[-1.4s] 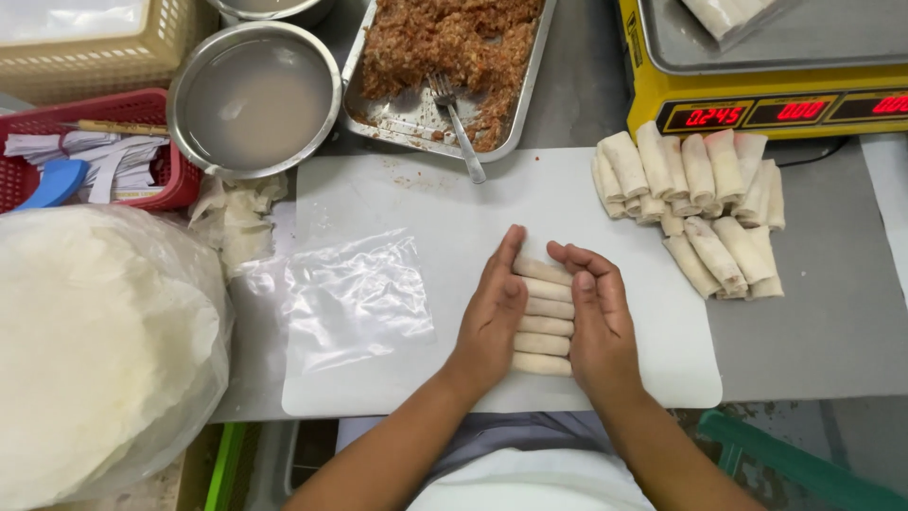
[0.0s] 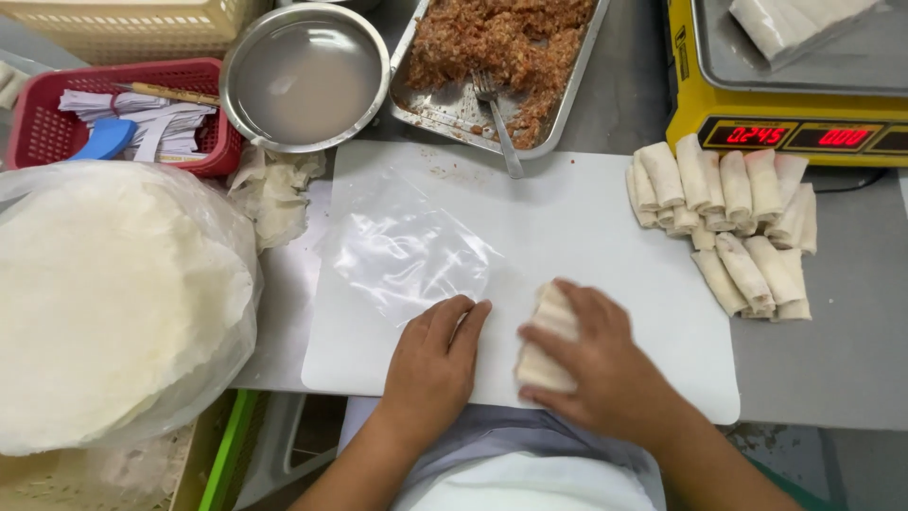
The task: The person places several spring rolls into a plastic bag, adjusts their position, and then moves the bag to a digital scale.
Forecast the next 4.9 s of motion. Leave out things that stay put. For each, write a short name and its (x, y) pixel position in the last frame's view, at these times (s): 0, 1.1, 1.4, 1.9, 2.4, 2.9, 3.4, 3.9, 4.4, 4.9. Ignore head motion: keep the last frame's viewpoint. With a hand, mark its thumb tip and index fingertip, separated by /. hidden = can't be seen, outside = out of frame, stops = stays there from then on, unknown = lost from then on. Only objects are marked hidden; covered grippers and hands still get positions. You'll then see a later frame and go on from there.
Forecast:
bunch of six spring rolls: (550, 341) (484, 330) (482, 333) (459, 326) (463, 307) (476, 329) (464, 320) (438, 312) (439, 300) (437, 293)
small clear plastic bag: (409, 255) (416, 260) (413, 260) (408, 266) (412, 260) (444, 295) (428, 297) (426, 300) (429, 295) (450, 309)
left hand: (465, 324)/(481, 303) (457, 360)/(443, 330) (463, 368)/(446, 334) (449, 381)/(448, 360) (502, 313)/(490, 294) (462, 405)/(449, 382) (460, 416)/(461, 417) (428, 415)/(435, 399) (472, 331)/(481, 308) (447, 386)/(461, 359)
right hand: (523, 395)/(522, 331) (462, 344)/(467, 317) (473, 375)/(466, 306) (524, 322)/(519, 294) (520, 320)/(513, 315) (510, 386)/(517, 338) (445, 362)/(468, 335) (480, 350)/(476, 309) (511, 353)/(496, 322) (530, 361)/(531, 334)

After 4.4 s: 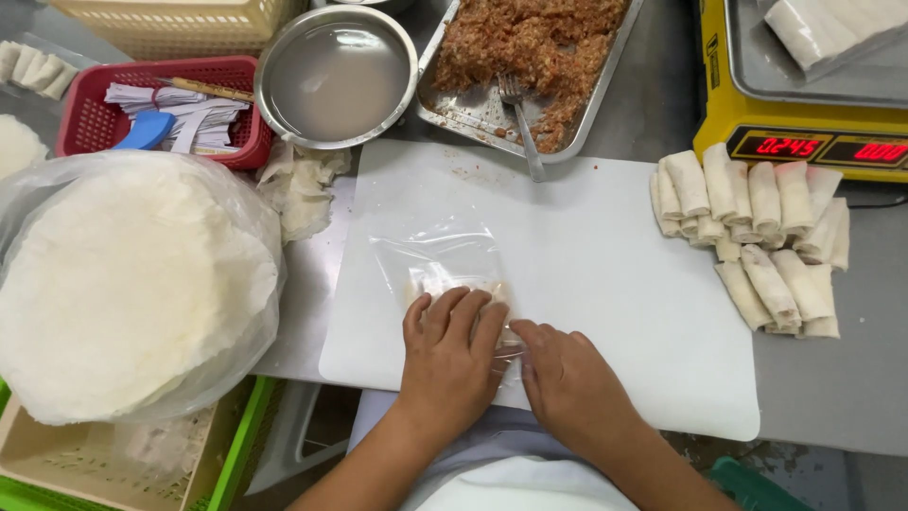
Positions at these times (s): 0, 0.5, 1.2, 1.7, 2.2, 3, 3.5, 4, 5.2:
bunch of six spring rolls: (457, 301) (455, 294) (446, 280) (440, 298) (438, 297) (429, 294) (429, 290) (430, 292) (429, 313)
small clear plastic bag: (448, 295) (468, 311) (469, 305) (473, 320) (481, 324) (472, 321) (468, 322) (468, 324) (479, 344)
left hand: (488, 334)/(499, 312) (462, 387)/(477, 361) (490, 416)/(501, 406) (466, 387)/(473, 372) (403, 291)/(408, 272) (445, 375)/(459, 365) (366, 322)/(367, 309) (361, 319)/(372, 309) (419, 292)/(424, 277)
right hand: (526, 357)/(513, 326) (545, 367)/(547, 340) (465, 367)/(448, 346) (506, 339)/(494, 313) (499, 344)/(469, 329) (452, 359)/(456, 368) (446, 341)/(438, 328) (438, 342)/(439, 343) (480, 371)/(439, 349)

